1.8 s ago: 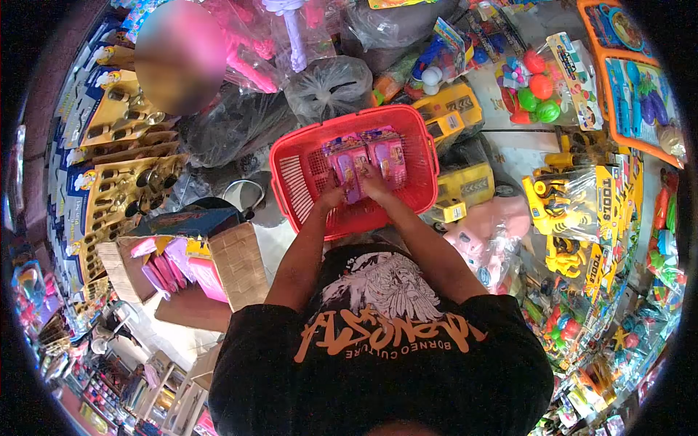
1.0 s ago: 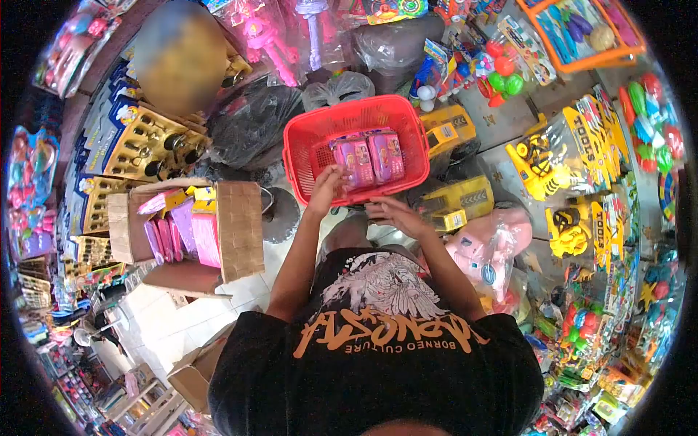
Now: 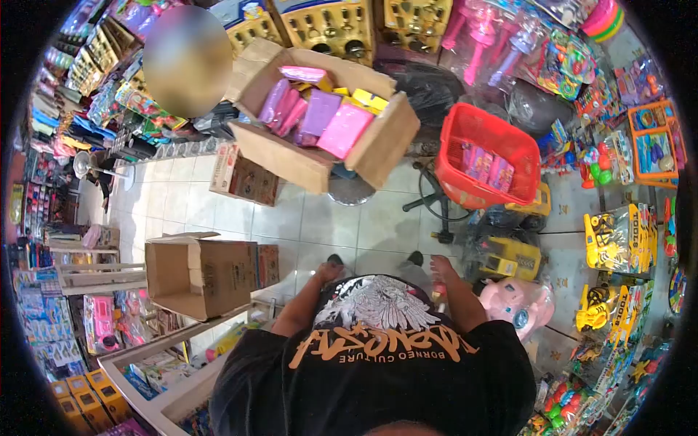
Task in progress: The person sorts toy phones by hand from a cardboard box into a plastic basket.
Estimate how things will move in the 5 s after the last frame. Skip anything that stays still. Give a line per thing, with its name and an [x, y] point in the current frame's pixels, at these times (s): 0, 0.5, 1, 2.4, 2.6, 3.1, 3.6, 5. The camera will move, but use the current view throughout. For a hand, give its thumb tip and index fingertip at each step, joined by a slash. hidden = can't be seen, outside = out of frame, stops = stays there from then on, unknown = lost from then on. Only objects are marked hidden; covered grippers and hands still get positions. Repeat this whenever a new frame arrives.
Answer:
pink toy phone with purple handset: [305, 75] [305, 75] [305, 75] [308, 66] [301, 55] [278, 76] [266, 94] [305, 106]
purple toy phone with pink handset: [320, 113] [320, 113] [320, 113] [320, 113] [320, 113] [320, 113] [322, 104] [351, 119]
left hand: [341, 271]/[344, 266] [306, 266]/[307, 265] [263, 173]/[276, 182] [300, 75]/[299, 59] [296, 64]/[295, 53] [261, 65]/[274, 75] [248, 91]/[264, 90] [287, 93]/[311, 97]
right hand: [429, 253]/[428, 254] [349, 251]/[350, 251] [298, 179]/[294, 185] [322, 62]/[328, 63] [314, 51]/[320, 47] [312, 102]/[333, 95] [306, 116]/[334, 105] [369, 127]/[366, 122]

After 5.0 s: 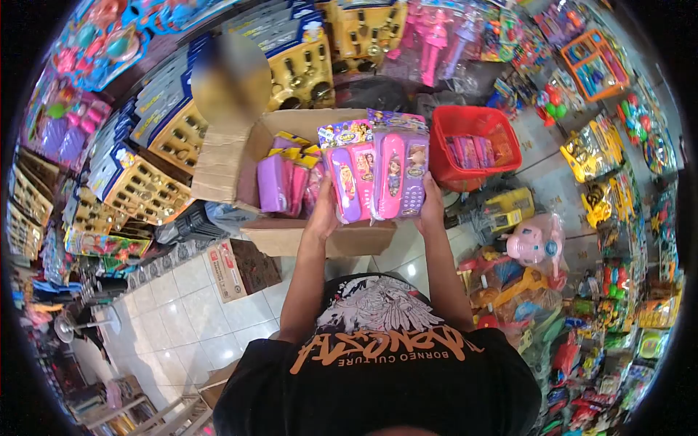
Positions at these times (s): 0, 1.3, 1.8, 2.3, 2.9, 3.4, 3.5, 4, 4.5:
pink toy phone with purple handset: [351, 178] [519, 192] [496, 142] [467, 129] hidden hidden hidden hidden hidden
purple toy phone with pink handset: [400, 172] [518, 206] [500, 156] [470, 140] [449, 153] [447, 153] [445, 157] [447, 155] [441, 162]
left hand: [327, 170]/[348, 164] [514, 201]/[506, 191] [495, 150]/[483, 146] [475, 132]/[462, 134] [456, 152]/[442, 149] [455, 152]/[437, 148] [450, 157]/[430, 150] [450, 157]/[436, 148] [442, 165]/[425, 157]
right hand: [428, 175]/[414, 170] [531, 215]/[530, 206] [513, 158]/[508, 156] [480, 138]/[474, 139] [458, 152]/[451, 157] [458, 156]/[453, 158] [455, 161]/[451, 160] [466, 157]/[466, 151] [467, 161]/[467, 154]

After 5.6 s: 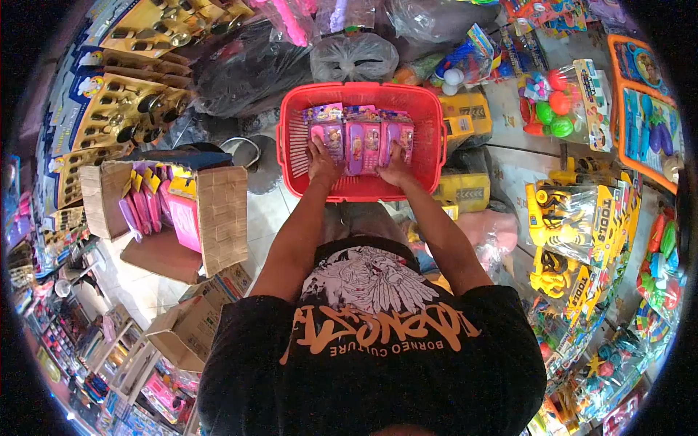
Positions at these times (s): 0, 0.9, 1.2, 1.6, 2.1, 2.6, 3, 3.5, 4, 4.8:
purple toy phone with pink handset: [129, 218] [129, 218] [129, 218] [129, 218] [129, 218] [129, 218] [129, 218] [128, 215] [108, 226] [96, 231]
left hand: [342, 163]/[315, 135] [311, 217]/[314, 220] [297, 252]/[295, 247] [288, 259]/[288, 256] [257, 292]/[261, 289] [156, 302]/[166, 294] [117, 247]/[118, 238] [133, 236]/[131, 220] [115, 249]/[106, 230] [97, 242]/[100, 226]
right hand: [374, 168]/[395, 139] [341, 234]/[342, 227] [356, 226]/[361, 223] [359, 204]/[362, 201] [279, 267]/[280, 262] [155, 291]/[155, 282] [130, 224]/[136, 216] [129, 223]/[139, 205] [116, 233]/[121, 220] [135, 213]/[143, 205]

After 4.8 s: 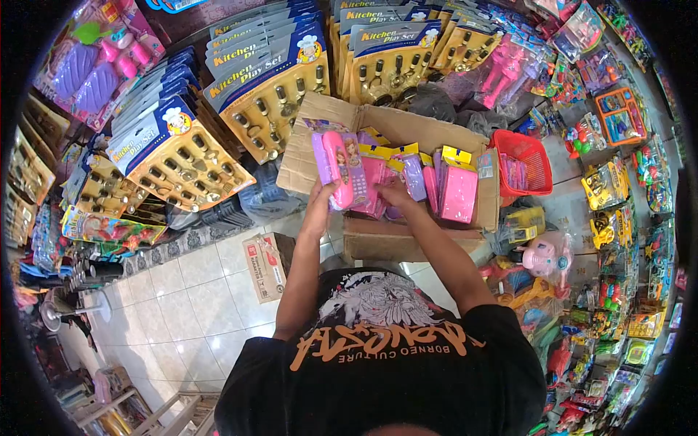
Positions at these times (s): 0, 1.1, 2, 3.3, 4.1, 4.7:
purple toy phone with pink handset: [340, 168] [375, 183] [511, 235] [558, 216] [545, 171] hidden
pink toy phone with purple handset: [372, 183] [415, 186] [511, 248] [554, 233] [538, 180] [516, 175]
left hand: [335, 182]/[336, 168] [361, 183]/[363, 173] [513, 247]/[505, 225] [559, 223]/[554, 209] [548, 176]/[539, 169] [524, 175]/[518, 170]
right hand: [373, 182]/[379, 180] [421, 191]/[429, 173] [530, 259]/[543, 245] [568, 227]/[574, 225] [558, 177]/[558, 179] [535, 176]/[535, 169]

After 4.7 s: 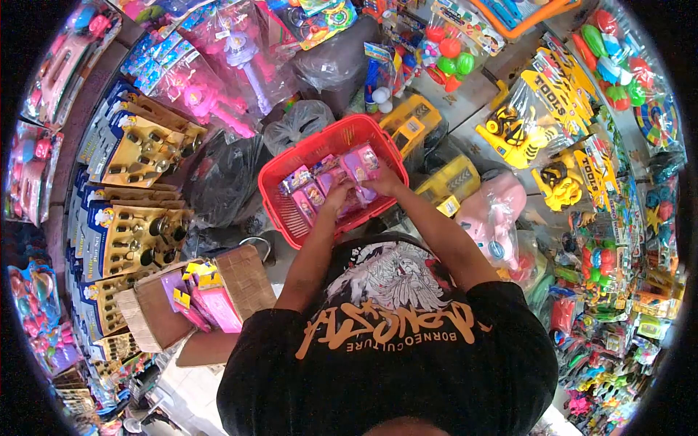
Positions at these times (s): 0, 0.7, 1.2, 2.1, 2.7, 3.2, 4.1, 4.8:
left hand: [354, 183]/[349, 175] [363, 188]/[349, 171] [356, 195]/[357, 190] [353, 303]/[344, 302] [342, 323]/[342, 321] [318, 353]/[319, 341] [209, 327]/[207, 309] [207, 327]/[203, 312]
right hand: [358, 187]/[370, 162] [373, 185]/[376, 166] [373, 196]/[380, 176] [380, 311]/[382, 308] [369, 346]/[370, 333] [345, 349]/[342, 339] [218, 325]/[227, 308] [209, 335]/[207, 319]

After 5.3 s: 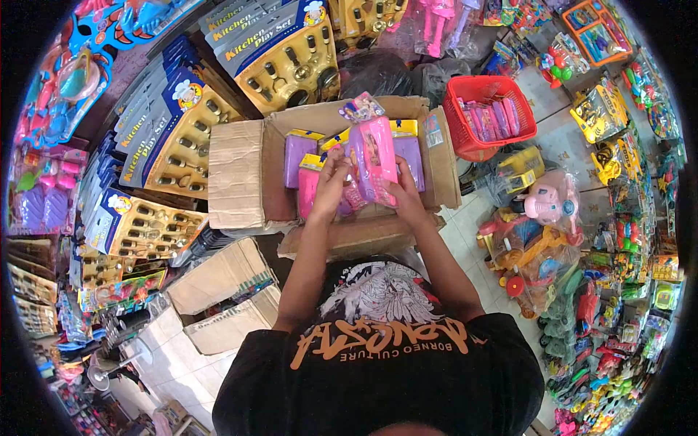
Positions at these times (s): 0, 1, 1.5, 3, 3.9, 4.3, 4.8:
pink toy phone with purple handset: [374, 158] [333, 165] [361, 171] [511, 178] [482, 114] hidden hidden
purple toy phone with pink handset: [408, 159] [400, 149] [441, 166] [533, 186] [502, 113] [491, 119] [491, 122]
left hand: [345, 161]/[348, 151] [304, 166]/[320, 158] [327, 169]/[346, 163] [532, 188]/[517, 172] [504, 112]/[489, 113] [486, 121]/[473, 122] [491, 122]/[473, 123]
right hand: [382, 182]/[385, 158] [390, 172]/[405, 147] [467, 175]/[459, 157] [542, 195]/[538, 186] [510, 113]/[504, 113] [497, 112]/[498, 120] [517, 119]/[523, 109]

